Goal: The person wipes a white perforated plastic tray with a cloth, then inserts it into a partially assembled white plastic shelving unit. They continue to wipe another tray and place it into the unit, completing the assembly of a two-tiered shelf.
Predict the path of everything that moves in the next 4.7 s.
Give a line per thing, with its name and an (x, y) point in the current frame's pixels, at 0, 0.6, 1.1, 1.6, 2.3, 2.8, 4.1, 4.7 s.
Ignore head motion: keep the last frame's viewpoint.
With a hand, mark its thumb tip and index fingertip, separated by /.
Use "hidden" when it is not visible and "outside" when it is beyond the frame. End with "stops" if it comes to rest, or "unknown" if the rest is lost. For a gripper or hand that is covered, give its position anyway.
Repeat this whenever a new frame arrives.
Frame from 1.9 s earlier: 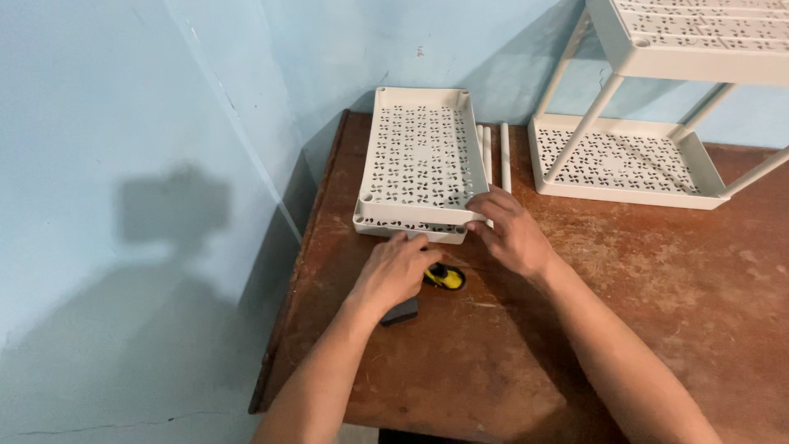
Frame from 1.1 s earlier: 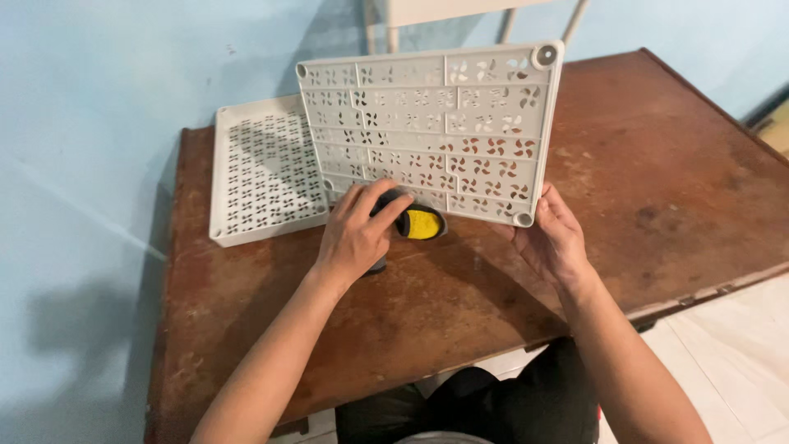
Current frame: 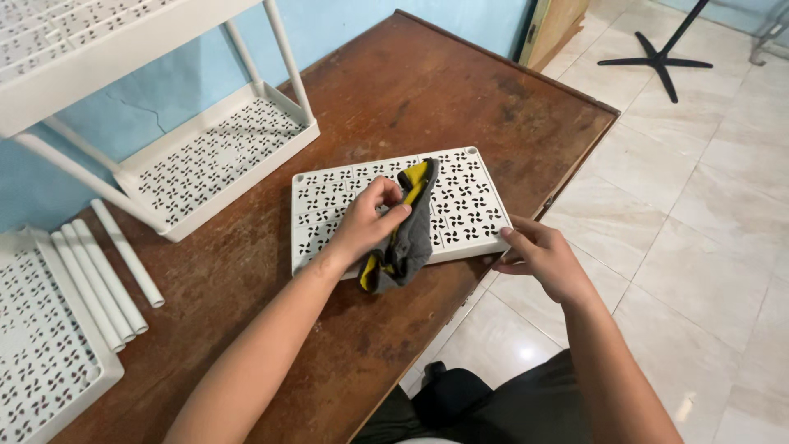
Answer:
white perforated plastic tray: (397, 212) (403, 201) (406, 224) (394, 248) (399, 246) (400, 243) (401, 263) (396, 262)
gray and yellow cloth: (402, 228) (410, 219) (406, 180) (437, 221) (426, 229) (460, 215) (468, 202) (465, 206)
left hand: (410, 207)/(399, 200) (400, 202)/(401, 184) (381, 232)/(374, 184) (384, 254)/(377, 184) (384, 251)/(396, 241) (385, 244)/(387, 203) (399, 262)/(396, 211) (400, 266)/(401, 216)
right hand: (508, 226)/(498, 222) (420, 238)/(409, 189) (394, 201)/(413, 149) (473, 247)/(448, 216) (391, 261)/(408, 214) (456, 245)/(458, 199) (474, 212)/(461, 185) (473, 212)/(448, 185)

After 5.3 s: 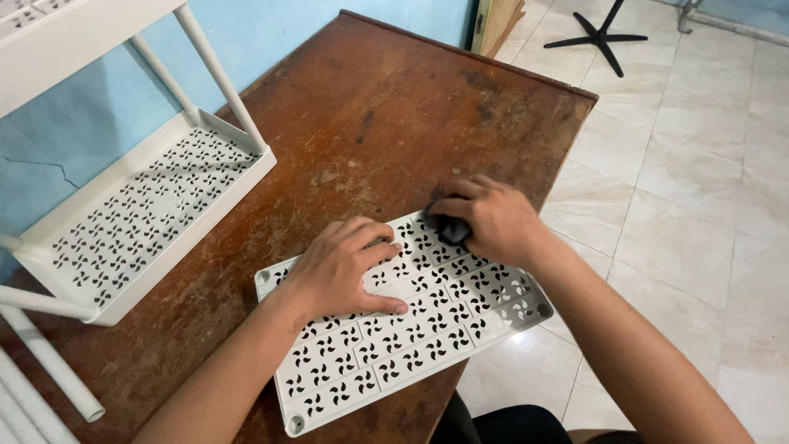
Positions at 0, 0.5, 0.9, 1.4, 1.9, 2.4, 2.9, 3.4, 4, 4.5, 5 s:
gray and yellow cloth: (454, 224) (433, 246) (434, 241) (424, 241) (438, 231) (460, 217) (506, 236) (472, 243) (478, 228) (476, 248) (464, 278)
left hand: (404, 318)/(396, 251) (406, 319)/(394, 247) (406, 315)/(401, 248) (404, 311)/(398, 246) (400, 311)/(398, 246) (397, 309)/(397, 241) (396, 305)/(398, 243) (395, 302)/(399, 242) (396, 302)/(404, 250) (397, 300)/(400, 248) (406, 339)/(399, 245)
right hand: (462, 231)/(429, 202) (450, 259)/(421, 226) (452, 251)/(424, 222) (435, 249)/(420, 224) (440, 240)/(419, 223) (458, 229)/(436, 211) (515, 246)/(481, 221) (468, 251)/(445, 222) (487, 239)/(462, 210) (489, 268)/(455, 223) (477, 300)/(441, 256)

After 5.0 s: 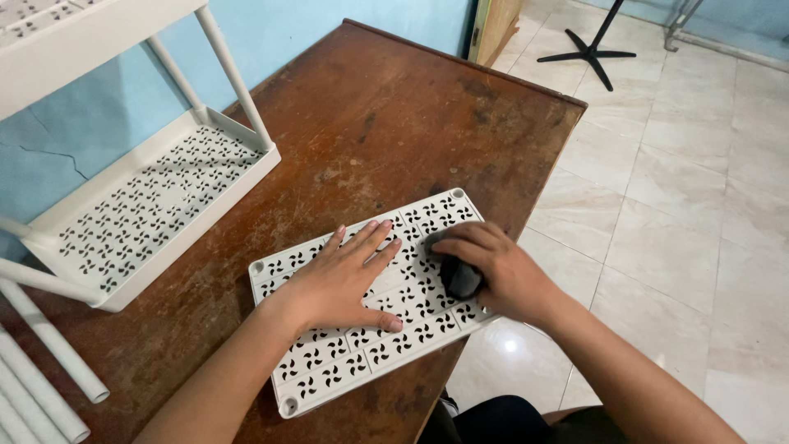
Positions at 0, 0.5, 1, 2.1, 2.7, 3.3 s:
white perforated plastic tray: (385, 296) (365, 276) (363, 263) (394, 222) (400, 215) (404, 215)
gray and yellow cloth: (457, 269) (440, 275) (477, 230) (491, 245) (487, 294) (457, 286)
left hand: (400, 327)/(395, 238) (377, 352)/(408, 281) (354, 336)/(394, 290) (383, 282)/(390, 241) (397, 323)/(395, 242) (407, 326)/(400, 256)
right hand: (469, 291)/(436, 247) (447, 294)/(420, 255) (498, 247)/(458, 217) (498, 256)/(488, 232) (491, 301)/(470, 279) (483, 286)/(443, 269)

